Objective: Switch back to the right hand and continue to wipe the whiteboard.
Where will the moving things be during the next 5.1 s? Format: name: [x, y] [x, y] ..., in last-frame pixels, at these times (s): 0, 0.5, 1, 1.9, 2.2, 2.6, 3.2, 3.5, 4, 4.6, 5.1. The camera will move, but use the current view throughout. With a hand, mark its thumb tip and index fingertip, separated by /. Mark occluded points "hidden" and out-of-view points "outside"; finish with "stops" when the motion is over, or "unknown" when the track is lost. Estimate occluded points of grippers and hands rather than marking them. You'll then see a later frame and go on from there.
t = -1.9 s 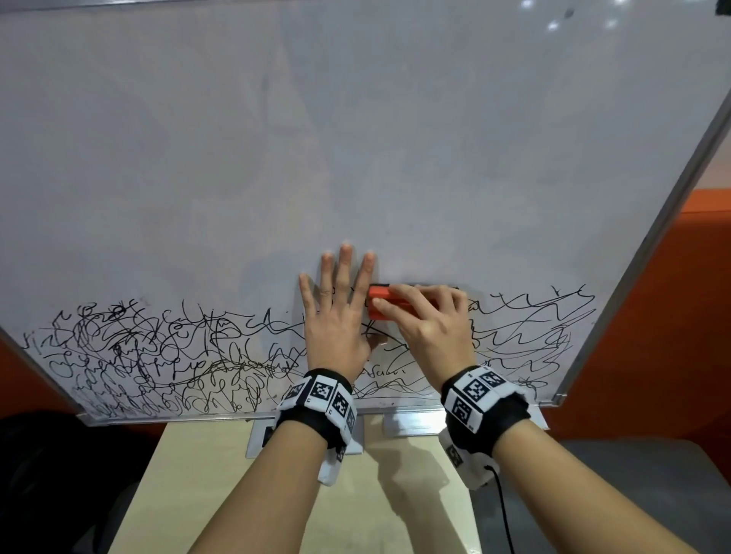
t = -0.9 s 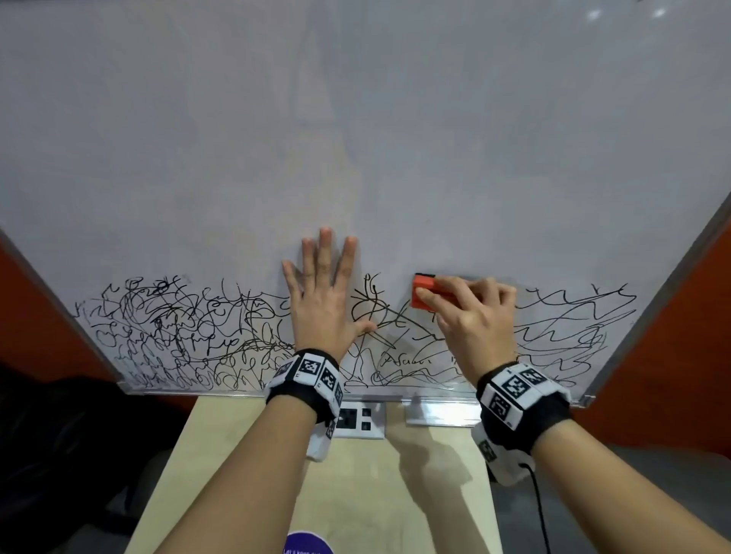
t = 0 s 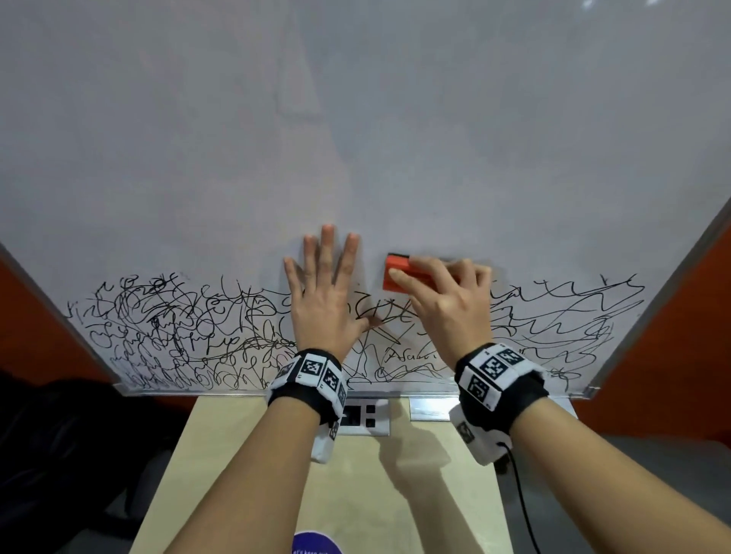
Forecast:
red-orange whiteboard eraser: [426, 275] [386, 304] [474, 325] [651, 308] [642, 316] [644, 319] [630, 332] [617, 335] [612, 336] [634, 334] [619, 313]
left hand: [382, 323]/[346, 235] [363, 301]/[344, 237] [386, 325]/[345, 240] [540, 281]/[518, 198] [531, 274]/[516, 198] [519, 269]/[518, 198] [515, 268]/[518, 201] [514, 270]/[519, 202] [513, 273]/[516, 207] stops
right hand: [411, 283]/[401, 267] [370, 311]/[358, 297] [459, 334]/[471, 296] [625, 312]/[653, 278] [615, 322]/[641, 290] [619, 323]/[647, 294] [601, 330]/[632, 309] [590, 335]/[619, 316] [586, 343]/[609, 320] [608, 335]/[630, 310] [594, 324]/[613, 292]

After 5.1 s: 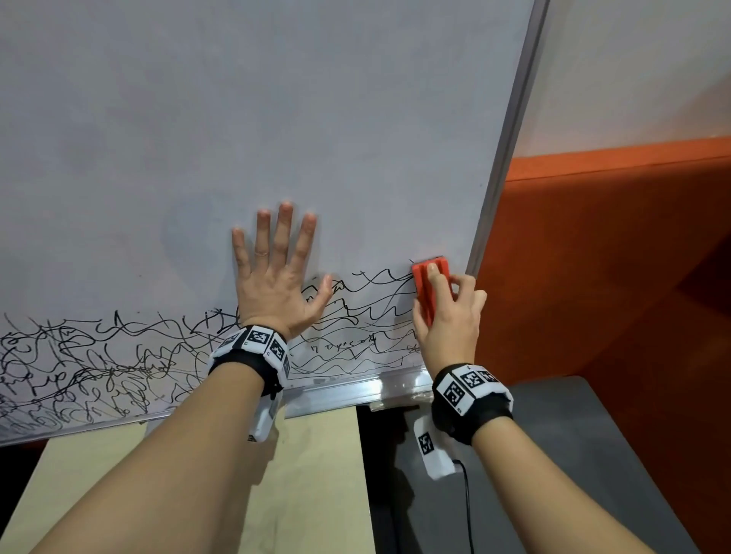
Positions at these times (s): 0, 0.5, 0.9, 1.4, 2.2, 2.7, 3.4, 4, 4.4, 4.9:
red-orange whiteboard eraser: [435, 292] [429, 298] [435, 299] [412, 289] [395, 294] [381, 289] [386, 302] [378, 302] [379, 301] [364, 272]
left hand: [329, 273]/[306, 211] [326, 275]/[305, 213] [326, 277]/[304, 215] [318, 281]/[302, 220] [313, 280]/[300, 222] [310, 280]/[301, 223] [308, 281]/[300, 224] [317, 287]/[301, 225] [312, 311]/[297, 236] [274, 329]/[271, 238]
right hand: [418, 305]/[428, 274] [412, 307]/[423, 277] [419, 310]/[430, 279] [403, 312]/[398, 273] [387, 312]/[379, 277] [374, 311]/[368, 274] [381, 321]/[363, 290] [372, 314]/[349, 294] [372, 315]/[349, 293] [361, 281]/[336, 266]

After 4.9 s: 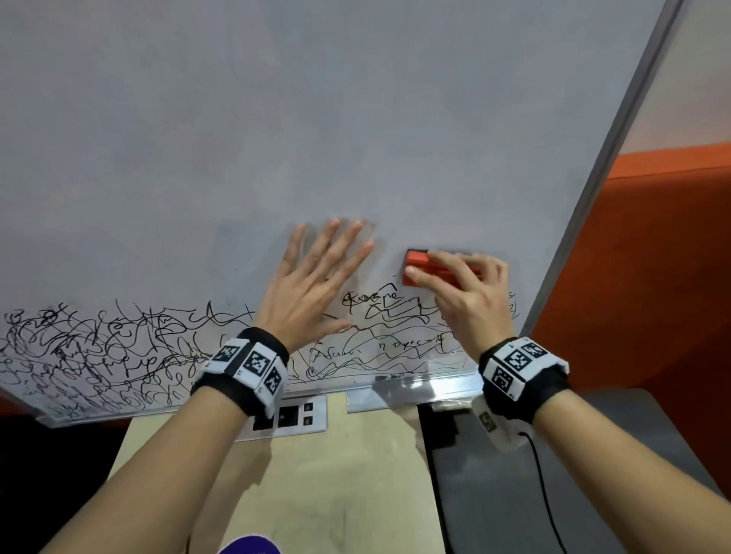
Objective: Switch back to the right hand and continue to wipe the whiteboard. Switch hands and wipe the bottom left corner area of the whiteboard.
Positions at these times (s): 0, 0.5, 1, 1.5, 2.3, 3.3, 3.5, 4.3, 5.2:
red-orange whiteboard eraser: [445, 271] [424, 270] [388, 286] [362, 271] [393, 301] [357, 318] [338, 304] [335, 297] [269, 299]
left hand: [351, 324]/[359, 235] [363, 319]/[346, 228] [323, 304]/[315, 245] [324, 303]/[286, 231] [362, 326]/[291, 237] [355, 332]/[344, 290] [337, 327]/[307, 303] [360, 308]/[318, 299] [299, 312]/[259, 303]
right hand: [440, 279]/[418, 264] [419, 281]/[396, 264] [388, 302]/[357, 285] [355, 283]/[332, 263] [389, 312]/[366, 297] [369, 332]/[365, 309] [409, 271]/[419, 223] [434, 263]/[432, 222] [427, 264]/[432, 222]

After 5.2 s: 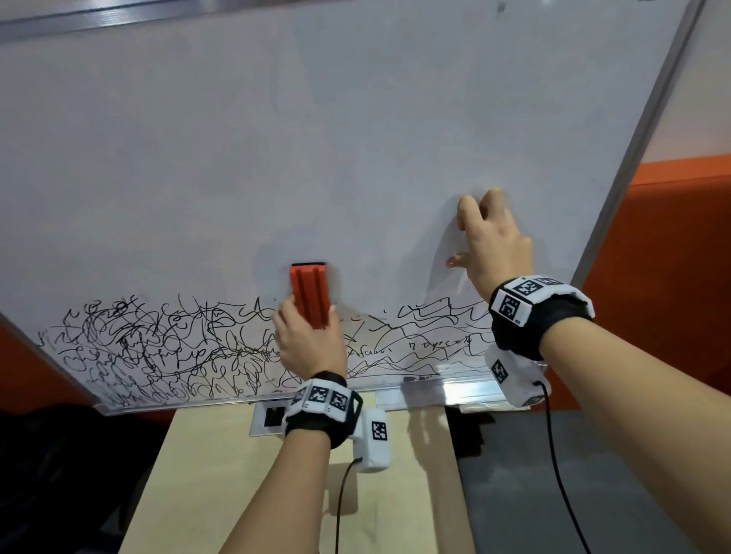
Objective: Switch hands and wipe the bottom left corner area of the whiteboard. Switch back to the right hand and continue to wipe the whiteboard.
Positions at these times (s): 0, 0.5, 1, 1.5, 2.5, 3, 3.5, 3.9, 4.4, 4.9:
red-orange whiteboard eraser: [311, 296] [366, 307] [384, 304] [326, 315] [307, 310] [307, 313] [287, 315] [285, 322] [266, 309] [255, 315]
left hand: [338, 309]/[302, 300] [361, 334]/[356, 295] [283, 298]/[263, 243] [236, 279]/[242, 233] [238, 283]/[245, 233] [229, 290]/[246, 235] [192, 301]/[204, 241] [213, 302]/[207, 248] [194, 303]/[204, 255] [179, 309]/[205, 258]
right hand: [458, 265]/[464, 225] [422, 313]/[398, 271] [398, 317]/[359, 283] [348, 320]/[299, 304] [325, 314]/[284, 299] [321, 320]/[277, 304] [301, 326]/[257, 306] [306, 333]/[254, 313] [286, 314]/[245, 296] [274, 317]/[233, 302]

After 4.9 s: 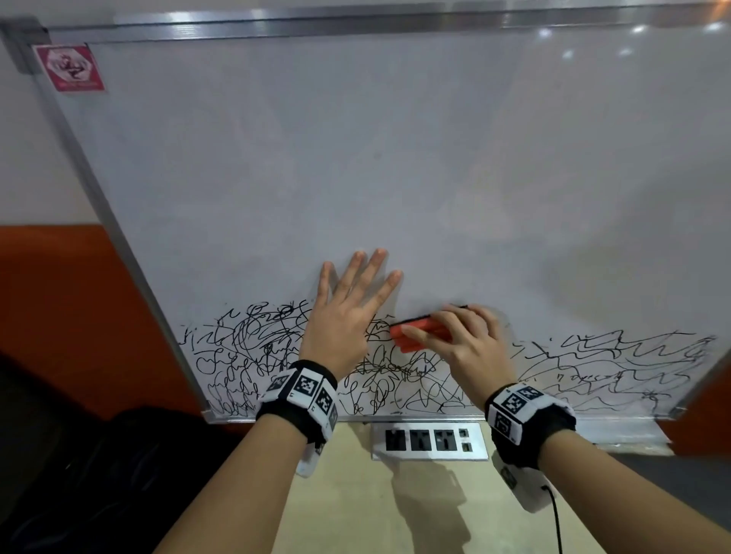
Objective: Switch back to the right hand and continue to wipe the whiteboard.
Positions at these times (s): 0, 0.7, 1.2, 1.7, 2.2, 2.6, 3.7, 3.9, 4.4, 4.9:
red-orange whiteboard eraser: [431, 331] [434, 319] [421, 327] [410, 306] [420, 318] [426, 314] [375, 303] [376, 319] [397, 316] [428, 328]
left hand: [346, 318]/[395, 268] [338, 326]/[391, 271] [314, 312]/[337, 250] [303, 330]/[329, 260] [292, 327]/[328, 261] [309, 334]/[326, 262] [159, 285]/[120, 269] [161, 287]/[132, 270] [158, 289]/[136, 278] [155, 289]/[136, 279]
right hand: [449, 335]/[410, 315] [456, 329]/[417, 300] [436, 339]/[400, 308] [423, 316]/[389, 290] [435, 324]/[397, 303] [421, 329]/[413, 290] [383, 315]/[357, 293] [384, 325]/[354, 307] [400, 324]/[381, 304] [430, 336]/[409, 318]

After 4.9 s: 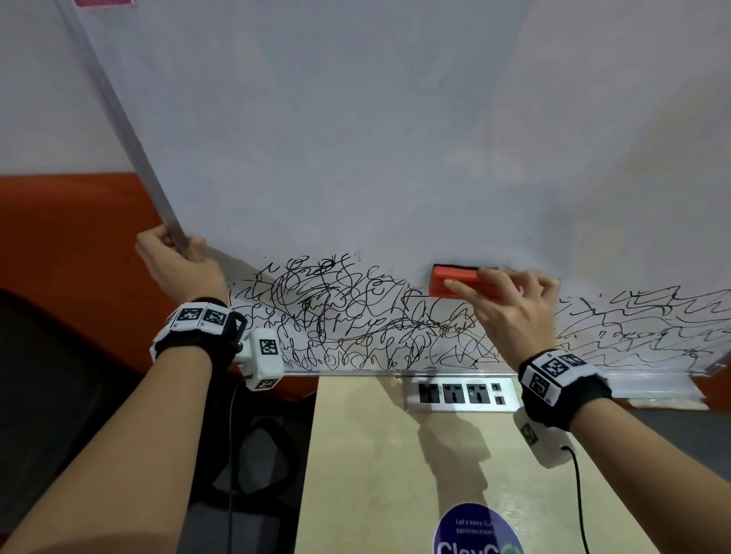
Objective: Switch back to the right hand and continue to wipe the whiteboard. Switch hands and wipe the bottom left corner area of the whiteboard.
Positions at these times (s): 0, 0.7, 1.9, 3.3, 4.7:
red-orange whiteboard eraser: [474, 283] [442, 292] [413, 266] [368, 254] [290, 269]
left hand: [191, 243]/[171, 232] [190, 242]/[170, 232] [195, 243]/[174, 235] [196, 241]/[172, 234] [316, 273]/[280, 257]
right hand: [475, 291]/[455, 273] [446, 301]/[420, 284] [419, 274]/[396, 257] [377, 262]/[349, 244] [406, 220]/[435, 182]

